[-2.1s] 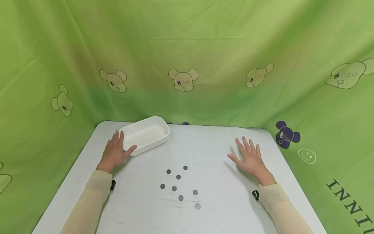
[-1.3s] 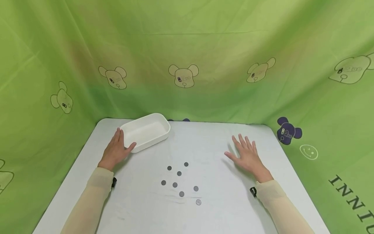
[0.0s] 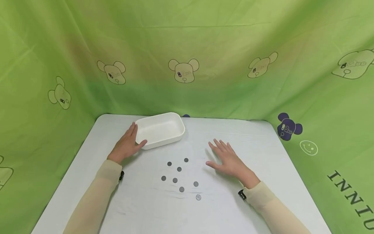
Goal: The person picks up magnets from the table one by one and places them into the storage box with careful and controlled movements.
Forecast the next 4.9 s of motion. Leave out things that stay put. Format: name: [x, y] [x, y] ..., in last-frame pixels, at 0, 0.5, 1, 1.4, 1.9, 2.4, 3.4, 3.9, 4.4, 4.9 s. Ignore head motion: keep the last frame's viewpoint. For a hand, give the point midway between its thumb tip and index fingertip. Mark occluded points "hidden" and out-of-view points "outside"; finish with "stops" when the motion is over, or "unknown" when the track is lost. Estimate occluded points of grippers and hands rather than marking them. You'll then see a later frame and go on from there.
white plastic storage box: hidden [166, 131] [171, 131] [176, 132] [180, 133] [183, 133] stops
round gray magnet: [196, 184] [196, 184] [196, 184] [196, 184] [196, 184] [196, 184] [196, 185] [195, 181] [195, 160] [193, 144]
right hand: [218, 153] [213, 161] [208, 169] [205, 175] [204, 180] [205, 183] [205, 185] [206, 180] [206, 159] [204, 144]

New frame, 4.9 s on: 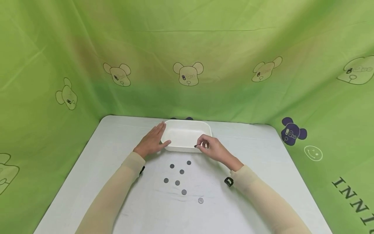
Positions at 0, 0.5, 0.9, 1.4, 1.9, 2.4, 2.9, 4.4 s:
round gray magnet: [196, 146] [193, 140] stops
right hand: [207, 146] [204, 139] [203, 136] [202, 135] [201, 135] [201, 136] [201, 136] [204, 134]

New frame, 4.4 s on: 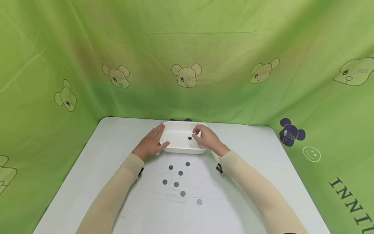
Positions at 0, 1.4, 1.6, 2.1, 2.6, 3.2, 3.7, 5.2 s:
round gray magnet: [200, 202] [200, 202] [200, 202] [200, 202] [200, 202] [200, 202] [200, 202] [196, 159]
right hand: [203, 135] [207, 175] [208, 183] [209, 201] [210, 204] [210, 203] [210, 203] [206, 159]

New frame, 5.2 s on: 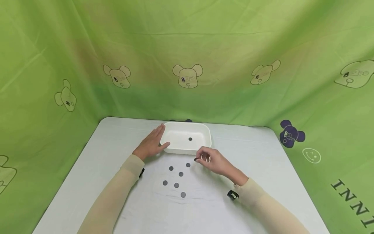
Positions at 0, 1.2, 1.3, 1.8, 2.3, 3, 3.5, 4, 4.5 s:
round gray magnet: [196, 159] [194, 142] [193, 141] [191, 141] [189, 141] stops
right hand: [207, 160] [204, 142] [203, 142] [201, 141] [200, 141] [200, 143] [200, 143] [199, 140] [202, 138]

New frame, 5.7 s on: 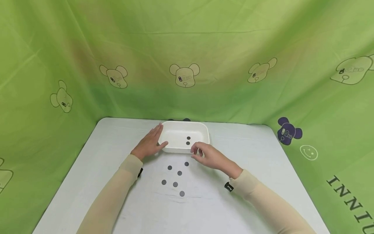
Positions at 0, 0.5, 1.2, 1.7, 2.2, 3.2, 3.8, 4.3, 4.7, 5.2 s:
round gray magnet: [186, 164] [186, 164] [186, 164] [187, 163] [187, 164] [187, 166] [186, 160] [187, 152] [189, 145] [189, 141]
right hand: [202, 155] [197, 163] [196, 163] [196, 164] [196, 165] [197, 167] [196, 160] [198, 152] [199, 145] [200, 141]

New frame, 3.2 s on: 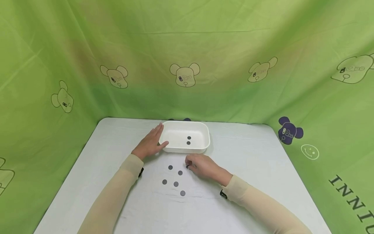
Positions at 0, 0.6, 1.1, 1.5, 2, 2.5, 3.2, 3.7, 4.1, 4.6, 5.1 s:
round gray magnet: [188, 166] [186, 160] [188, 152] [189, 144] [190, 140] [187, 141] [183, 141] [183, 143] stops
right hand: [197, 166] [197, 160] [199, 152] [200, 145] [201, 141] [198, 141] [195, 141] [193, 142] [192, 143] [192, 143] [192, 139]

